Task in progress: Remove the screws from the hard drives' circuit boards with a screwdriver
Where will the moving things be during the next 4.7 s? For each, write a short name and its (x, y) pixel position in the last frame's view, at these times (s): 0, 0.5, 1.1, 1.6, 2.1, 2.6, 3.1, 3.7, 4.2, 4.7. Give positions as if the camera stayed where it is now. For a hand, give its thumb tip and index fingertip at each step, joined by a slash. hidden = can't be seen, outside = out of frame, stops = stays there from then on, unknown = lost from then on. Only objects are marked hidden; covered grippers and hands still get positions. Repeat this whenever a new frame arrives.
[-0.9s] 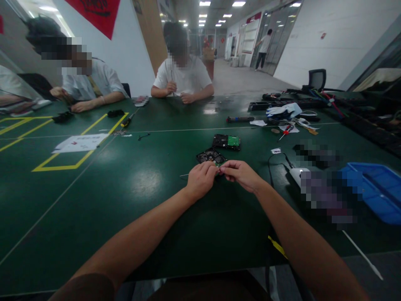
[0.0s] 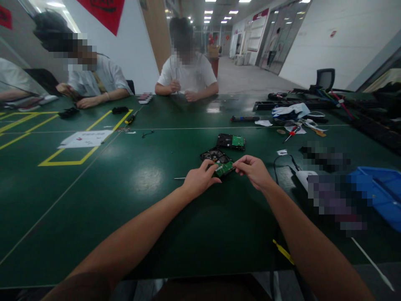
black hard drive with green circuit board: (218, 162) (220, 162) (220, 162) (220, 162) (219, 162) (220, 162) (220, 163) (223, 165) (223, 164) (227, 166)
left hand: (220, 180)/(217, 166) (217, 178)/(216, 163) (219, 177)/(212, 157) (219, 176)/(210, 153) (219, 176)/(218, 161) (219, 176)/(217, 159) (218, 173)/(205, 151) (225, 183)/(211, 155) (219, 178)/(212, 154) (215, 178)/(216, 159)
right hand: (234, 163)/(237, 164) (237, 161)/(237, 161) (238, 160)/(240, 159) (231, 167)/(230, 166) (228, 169)/(227, 169) (228, 167)/(226, 166) (233, 162)/(232, 157) (237, 158)/(234, 160) (237, 158)/(235, 159) (245, 155)/(240, 157)

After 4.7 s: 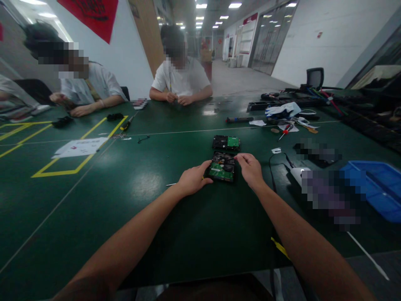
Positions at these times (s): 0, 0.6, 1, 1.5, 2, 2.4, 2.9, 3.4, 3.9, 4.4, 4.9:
yellow and black screwdriver: (175, 184) (231, 178) (248, 153) (246, 158) (245, 161) (246, 159) (247, 157) (247, 159) (245, 162) (241, 156) (246, 153)
left hand: (211, 180)/(212, 161) (228, 173)/(239, 165) (202, 156)/(204, 146) (207, 160)/(218, 148) (204, 163)/(212, 151) (205, 182)/(204, 164) (217, 187)/(212, 157) (214, 176)/(207, 154) (214, 173)/(217, 170) (226, 178)/(223, 163) (223, 177)/(214, 153)
right hand: (239, 155)/(235, 158) (218, 177)/(218, 166) (240, 152)/(245, 146) (246, 150)/(246, 153) (246, 150)/(242, 154) (246, 151)/(243, 151) (246, 151)/(248, 149) (243, 154)/(245, 149) (241, 155)/(243, 150) (246, 152)/(256, 148) (250, 149)/(260, 147)

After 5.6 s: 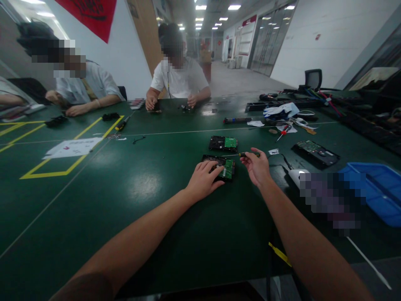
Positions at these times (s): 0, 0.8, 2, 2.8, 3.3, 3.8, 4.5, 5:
left hand: (223, 181)/(224, 167) (221, 179)/(223, 169) (221, 176)/(222, 167) (216, 174)/(220, 164) stops
right hand: (246, 153)/(254, 148) (246, 153)/(255, 148) (249, 150)/(262, 143) (243, 155)/(257, 140) (238, 156)/(250, 140) (237, 155)/(245, 138) (232, 153)/(233, 137) (235, 153)/(241, 138)

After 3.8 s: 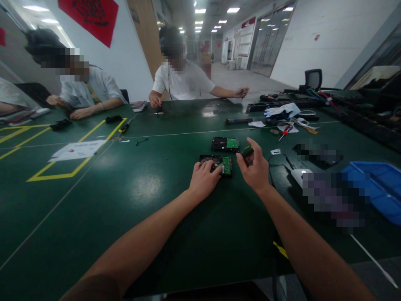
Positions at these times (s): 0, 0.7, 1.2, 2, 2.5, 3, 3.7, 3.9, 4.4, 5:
yellow and black screwdriver: (242, 156) (236, 155) (239, 155) (239, 154) (235, 153) (233, 149) (234, 150) (237, 150) stops
left hand: (219, 174)/(222, 166) (219, 174)/(222, 167) (219, 175)/(222, 167) (219, 174)/(221, 167) (219, 175)/(221, 167) (218, 177)/(221, 166) (217, 183)/(221, 170) stops
right hand: (240, 155)/(247, 138) (234, 153)/(235, 137) (237, 153)/(243, 138) (237, 153)/(242, 139) (233, 154)/(236, 137) (233, 150)/(234, 133) (235, 151)/(237, 136) (238, 153)/(243, 137) (240, 155)/(247, 140) (239, 153)/(244, 139)

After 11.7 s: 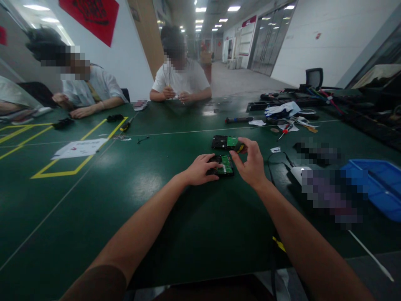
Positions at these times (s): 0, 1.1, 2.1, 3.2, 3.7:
left hand: (218, 179)/(222, 166) (217, 179)/(222, 166) (216, 163)/(222, 165) (217, 179)/(222, 166) (217, 179)/(221, 166)

